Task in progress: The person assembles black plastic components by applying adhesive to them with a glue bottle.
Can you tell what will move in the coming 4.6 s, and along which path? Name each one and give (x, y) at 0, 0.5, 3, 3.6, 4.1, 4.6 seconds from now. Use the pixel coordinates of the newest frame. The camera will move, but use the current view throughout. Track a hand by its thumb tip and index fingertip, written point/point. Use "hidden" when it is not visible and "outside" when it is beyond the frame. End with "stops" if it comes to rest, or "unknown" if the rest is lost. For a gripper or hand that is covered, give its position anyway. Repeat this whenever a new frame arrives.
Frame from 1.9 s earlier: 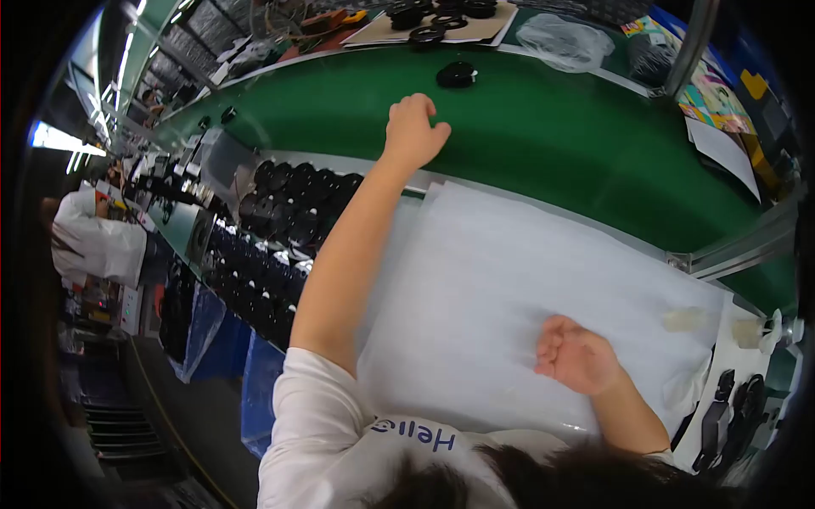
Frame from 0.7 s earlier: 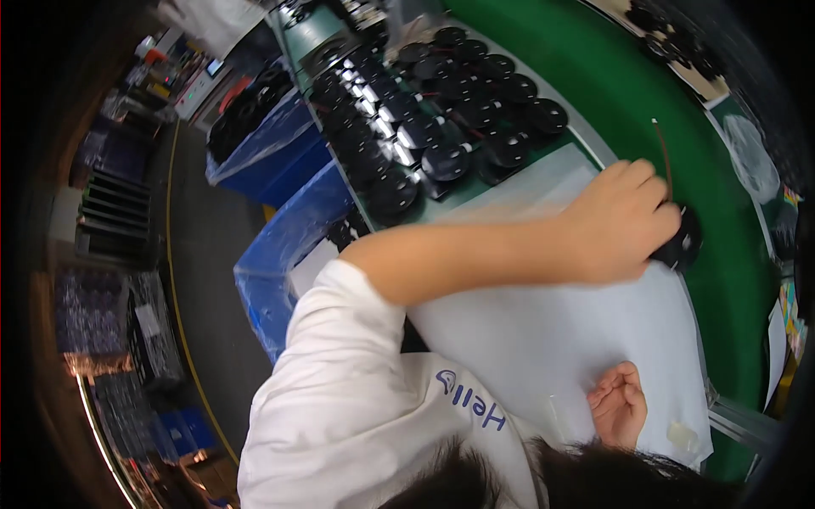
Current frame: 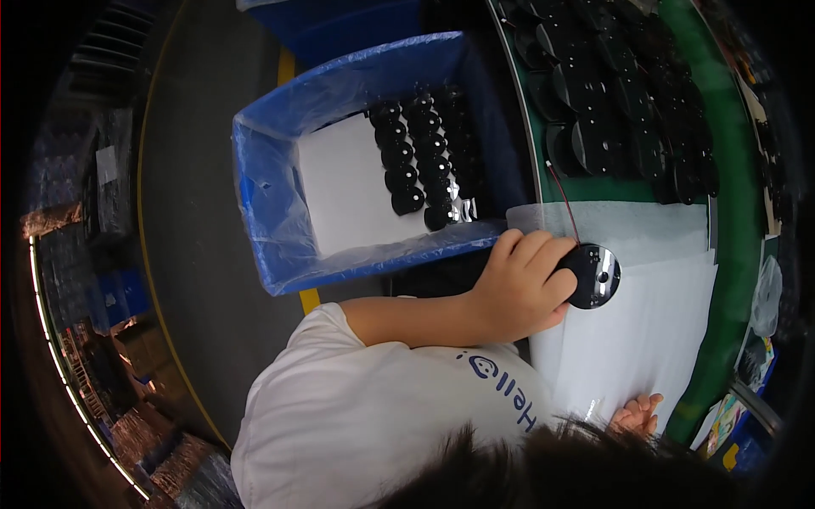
black round plastic component with wire: (587, 275) (420, 191) (412, 225) stops
left hand: (556, 305)/(560, 286) (419, 217)/(409, 169) (404, 239)/(409, 220) (405, 231)/(410, 220) (406, 239)/(409, 220) (407, 240)/(410, 218)

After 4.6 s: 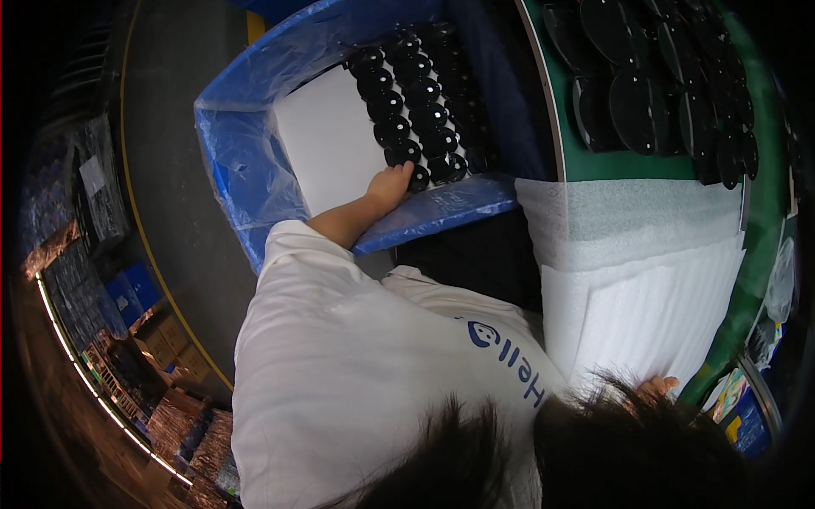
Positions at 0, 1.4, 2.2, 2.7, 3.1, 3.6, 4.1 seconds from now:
left hand: (407, 195)/(407, 172) (396, 159)/(386, 163) (389, 137)/(388, 138) (402, 159)/(386, 154) (405, 157)/(389, 154) (362, 108)/(360, 107) (363, 98)/(362, 103)

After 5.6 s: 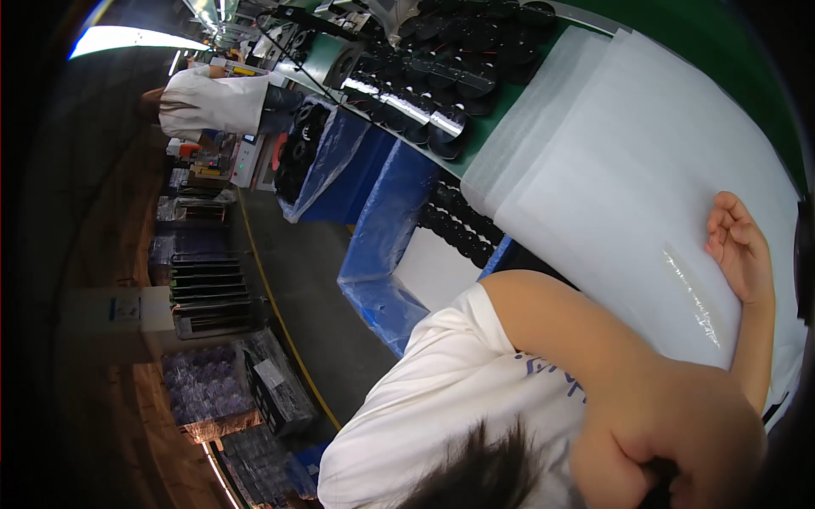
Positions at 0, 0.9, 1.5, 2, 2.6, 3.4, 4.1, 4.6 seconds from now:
black round plastic component with wire: (415, 42) (415, 42) outside outside outside outside outside outside
left hand: (680, 426)/(727, 425) outside outside outside outside outside outside outside
right hand: (733, 226)/(714, 199) (716, 237)/(701, 216) (712, 250)/(694, 231) (713, 251)/(696, 234) (718, 249)/(698, 233) (714, 252)/(696, 235) stops

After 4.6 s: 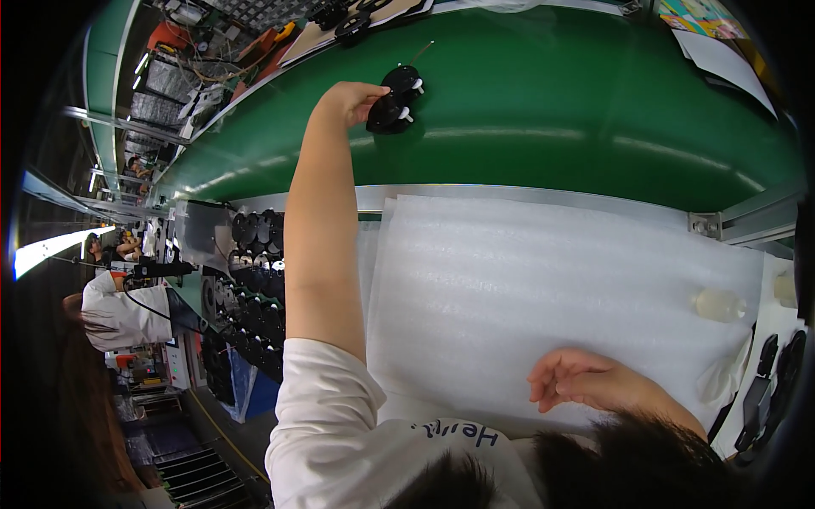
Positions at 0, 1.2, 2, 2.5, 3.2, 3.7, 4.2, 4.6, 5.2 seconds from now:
black round plastic component with wire: (402, 84) (446, 77) (476, 71) (495, 76) (526, 75) (504, 81) (443, 275) (440, 304) (442, 303)
black round plastic component with wire: (388, 113) (439, 108) (478, 102) (508, 111) (547, 111) (524, 123) (455, 340) (461, 358) (471, 352)
left hand: (387, 90)/(387, 92) (403, 107)/(421, 86) (456, 91)/(456, 86) (488, 133)/(473, 95) (544, 145)/(518, 106) (518, 155)/(494, 114) (448, 368)/(432, 317) (461, 387)/(431, 350) (472, 383)/(439, 348)
right hand: (558, 388)/(533, 381) (550, 388)/(525, 382) (550, 389)/(523, 381) (548, 387)/(524, 381) (547, 388)/(522, 381) (546, 390)/(521, 382) (554, 387)/(531, 375) (561, 376)/(538, 367) (566, 373)/(542, 365)

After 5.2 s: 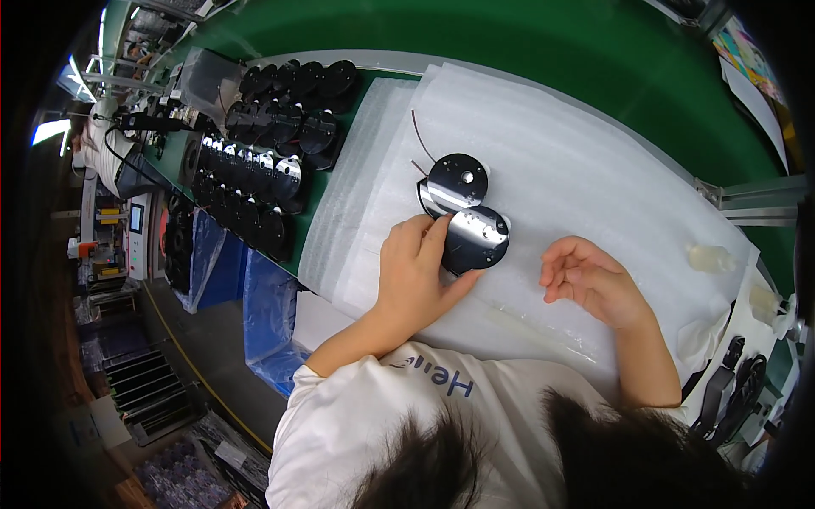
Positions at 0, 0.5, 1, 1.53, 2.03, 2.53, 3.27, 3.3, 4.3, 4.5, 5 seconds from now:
black round plastic component with wire: (455, 183) (449, 187) (436, 192) (431, 194) (415, 197) (200, 258) (296, 310) (297, 311) (301, 300) stops
black round plastic component with wire: (475, 239) (468, 242) (450, 246) (449, 247) (437, 252) (226, 289) (305, 317) (305, 318) (308, 306) stops
left hand: (470, 272)/(450, 219) (471, 269)/(440, 222) (474, 268)/(443, 222) (481, 269)/(448, 216) (472, 269)/(448, 219) (275, 276)/(225, 270) (341, 317)/(317, 313) (341, 317)/(318, 313) (341, 309)/(323, 303) stops
right hand: (574, 274)/(551, 261) (574, 274)/(551, 261) (580, 273)/(556, 259) (587, 269)/(563, 254) (589, 267)/(565, 252) (609, 251)/(587, 236) (652, 226)/(617, 196) (653, 223)/(619, 193) (670, 213)/(643, 180) (670, 213)/(642, 179) (663, 216)/(634, 179)

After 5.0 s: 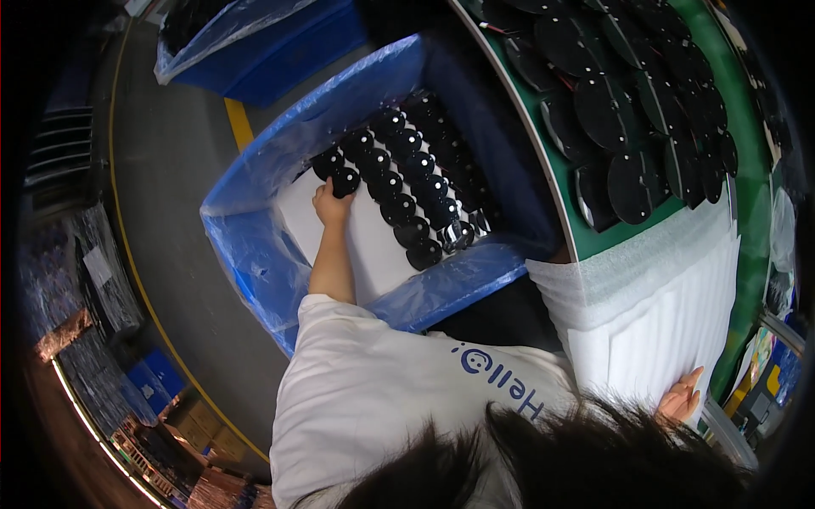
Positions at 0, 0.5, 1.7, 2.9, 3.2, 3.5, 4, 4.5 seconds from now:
right hand: (696, 393)/(701, 364) (684, 391)/(689, 366) (675, 382)/(676, 366) (669, 388)/(671, 375) (668, 389)/(670, 375) (669, 388)/(671, 375) (670, 383)/(672, 370) (669, 382)/(671, 367)

